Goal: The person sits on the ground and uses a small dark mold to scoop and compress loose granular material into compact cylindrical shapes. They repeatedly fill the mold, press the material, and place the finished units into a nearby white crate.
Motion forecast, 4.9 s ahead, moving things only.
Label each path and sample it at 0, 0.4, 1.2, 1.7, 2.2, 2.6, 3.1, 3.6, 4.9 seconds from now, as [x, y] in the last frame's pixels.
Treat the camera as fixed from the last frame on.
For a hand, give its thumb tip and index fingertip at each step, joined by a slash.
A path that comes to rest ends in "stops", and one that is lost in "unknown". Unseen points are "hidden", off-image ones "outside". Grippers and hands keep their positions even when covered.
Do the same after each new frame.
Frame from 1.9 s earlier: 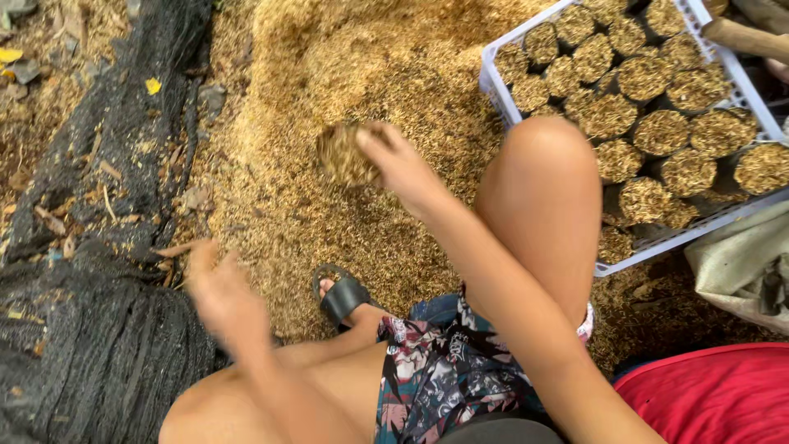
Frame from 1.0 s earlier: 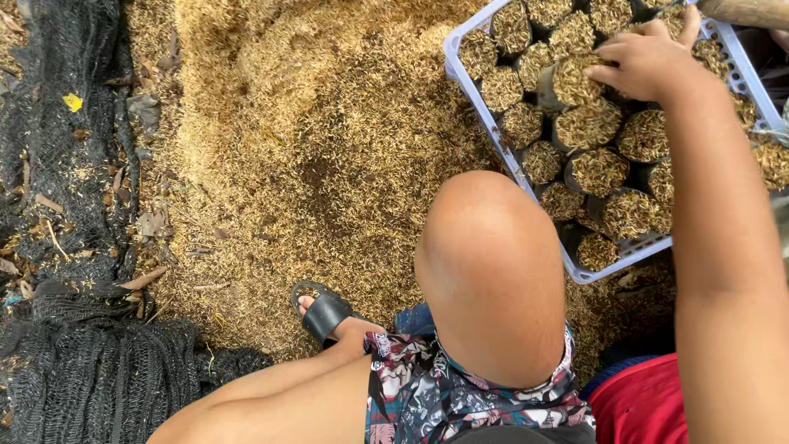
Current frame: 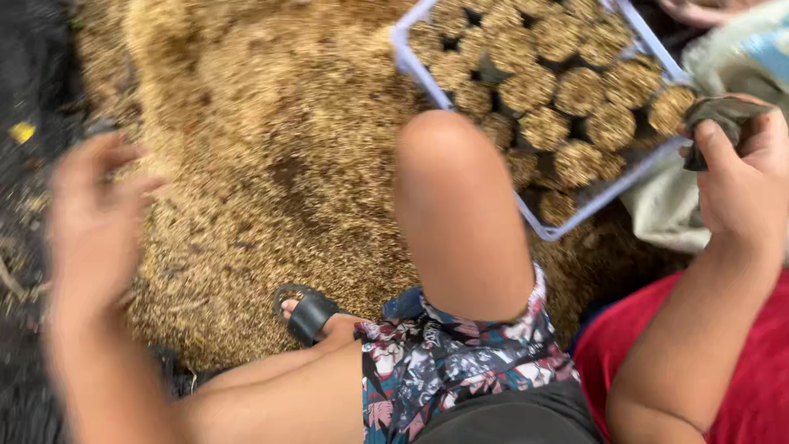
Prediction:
small dark plastic seedling bag (mold): [721, 123] [320, 178] [285, 200] [291, 202] [284, 214] [298, 209] [306, 210] [322, 204] [324, 234]
left hand: [161, 187]/[149, 153] [304, 199]/[289, 184] [284, 212]/[288, 204] [268, 212]/[273, 206] [265, 217]/[266, 212] [277, 215]/[283, 207] [282, 213]/[288, 206] [295, 207]/[303, 200] [309, 241]/[310, 231]
right hand: [695, 142]/[723, 120] [330, 192]/[307, 132] [297, 212]/[277, 189] [326, 213]/[312, 194] [311, 226]/[302, 221] [308, 231]/[310, 219] [327, 225]/[326, 222] [324, 226]/[314, 212] [349, 192]/[356, 181]

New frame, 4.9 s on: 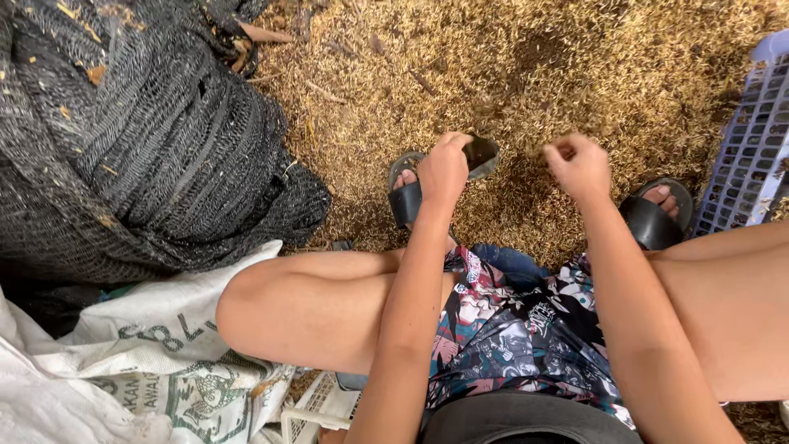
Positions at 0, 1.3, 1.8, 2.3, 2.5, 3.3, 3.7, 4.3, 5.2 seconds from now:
small dark plastic seedling bag (mold): [478, 155] [480, 151] [457, 134] [465, 132] [468, 122] [223, 98] [236, 121] [320, 178] [357, 168]
left hand: [460, 150]/[469, 141] [473, 163]/[466, 133] [452, 147]/[436, 119] [460, 142]/[445, 112] [459, 139]/[447, 103] [215, 143]/[177, 98] [235, 162]/[189, 116] [296, 213]/[268, 171] [331, 207]/[325, 167]
right hand: [541, 142]/[552, 137] [584, 90]/[600, 75] [534, 88]/[542, 67] [503, 155]/[494, 140] [556, 104]/[560, 90] [573, 95]/[600, 74] [457, 189]/[456, 153] outside [524, 112]/[534, 79]

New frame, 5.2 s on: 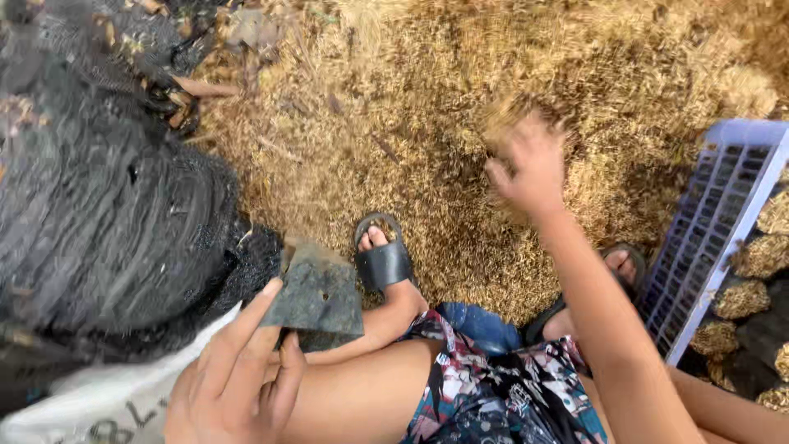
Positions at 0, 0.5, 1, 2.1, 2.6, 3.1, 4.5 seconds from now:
small dark plastic seedling bag (mold): [317, 294] [307, 291] [323, 297] [302, 318] [303, 316] [322, 323] [505, 224]
left hand: [289, 339]/[280, 306] [283, 333]/[263, 315] [285, 341]/[279, 325] [268, 357]/[262, 346] [272, 356]/[262, 340] [286, 354]/[282, 337] [486, 240]/[496, 206]
right hand: [492, 161]/[502, 129] [486, 225]/[450, 214] [546, 25]/outside [454, 256]/[440, 230] [516, 156]/[538, 118] [553, 194]/[585, 173] [501, 213]/[505, 194]

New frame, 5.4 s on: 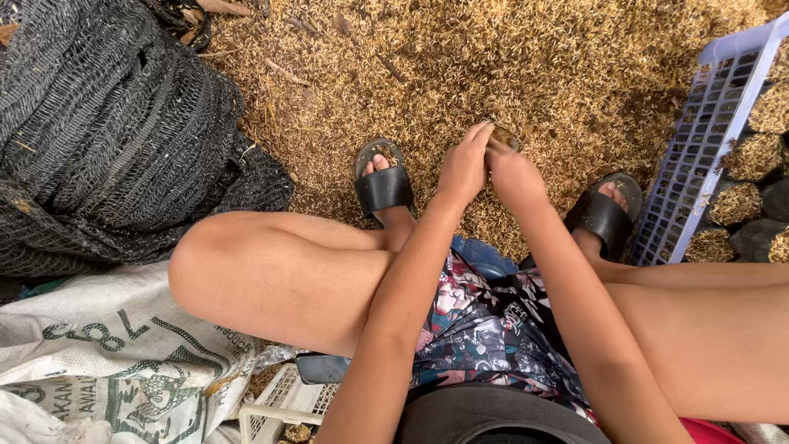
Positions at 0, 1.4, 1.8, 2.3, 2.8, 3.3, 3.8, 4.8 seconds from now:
small dark plastic seedling bag (mold): [502, 141] [483, 150] [479, 151] [491, 148] [491, 145] [504, 152] [496, 156] [508, 151]
left hand: [476, 156]/[488, 125] [475, 145]/[466, 139] [473, 145]/[464, 148] [479, 151]/[474, 151] [495, 135]/[495, 128] [502, 137]/[503, 129] [488, 126]/[487, 127] [502, 140]/[506, 131]
right hand: [493, 159]/[488, 146] [491, 161]/[499, 136] [492, 184]/[485, 147] [485, 186]/[478, 153] [472, 182]/[486, 142] [468, 178]/[482, 145] [486, 167]/[486, 165] [479, 186]/[495, 145]

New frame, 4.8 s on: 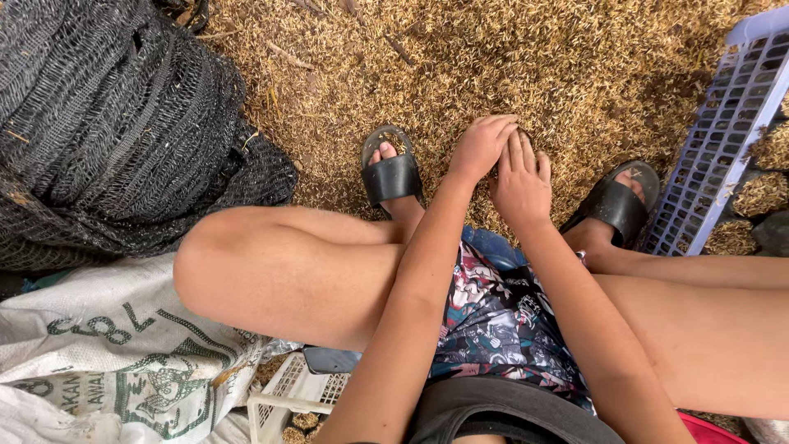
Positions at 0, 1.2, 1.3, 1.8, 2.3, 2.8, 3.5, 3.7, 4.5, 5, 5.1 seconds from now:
small dark plastic seedling bag (mold): [519, 137] [504, 134] [505, 135] [511, 138] [506, 145] [503, 147] [500, 142] [494, 141] [493, 155] [497, 143] [502, 145]
left hand: [513, 125]/[518, 116] [513, 123]/[511, 111] [516, 125]/[516, 114] [506, 124]/[512, 118] [518, 129]/[508, 117] [509, 147]/[496, 122] [489, 122]/[490, 117] [477, 116]/[478, 115] [479, 161]/[475, 180] [495, 126]/[495, 116] [505, 136]/[508, 121]
right hand: [489, 174]/[506, 131] [490, 175]/[512, 125] [491, 173]/[513, 123] [482, 187]/[495, 133] [516, 168]/[552, 135] [534, 144]/[542, 140] [495, 151]/[500, 122] [500, 152]/[507, 117] [520, 193]/[528, 190] [510, 161]/[515, 142] [512, 155]/[524, 136]

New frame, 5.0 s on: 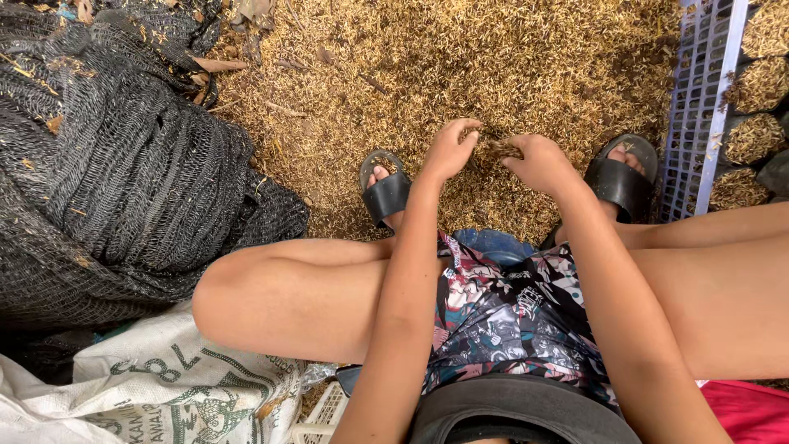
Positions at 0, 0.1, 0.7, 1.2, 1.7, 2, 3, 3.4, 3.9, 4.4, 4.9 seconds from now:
left hand: [480, 131]/[480, 123] [492, 138]/[494, 125] [483, 128]/[483, 124] [489, 132]/[492, 123] [491, 131]/[496, 122] [463, 128]/[460, 148] [476, 142]/[462, 172] [478, 161]/[471, 182] [480, 168]/[475, 186] [472, 146]/[461, 160] [446, 181]/[438, 138]
right hand: [498, 159]/[499, 142] [498, 154]/[507, 134] [516, 123]/[523, 103] [465, 177]/[482, 133] [484, 175]/[486, 131] [514, 160]/[495, 136] [489, 182]/[507, 174] [503, 161]/[504, 148] [492, 153]/[494, 143] [505, 139]/[500, 142] [529, 195]/[535, 204]

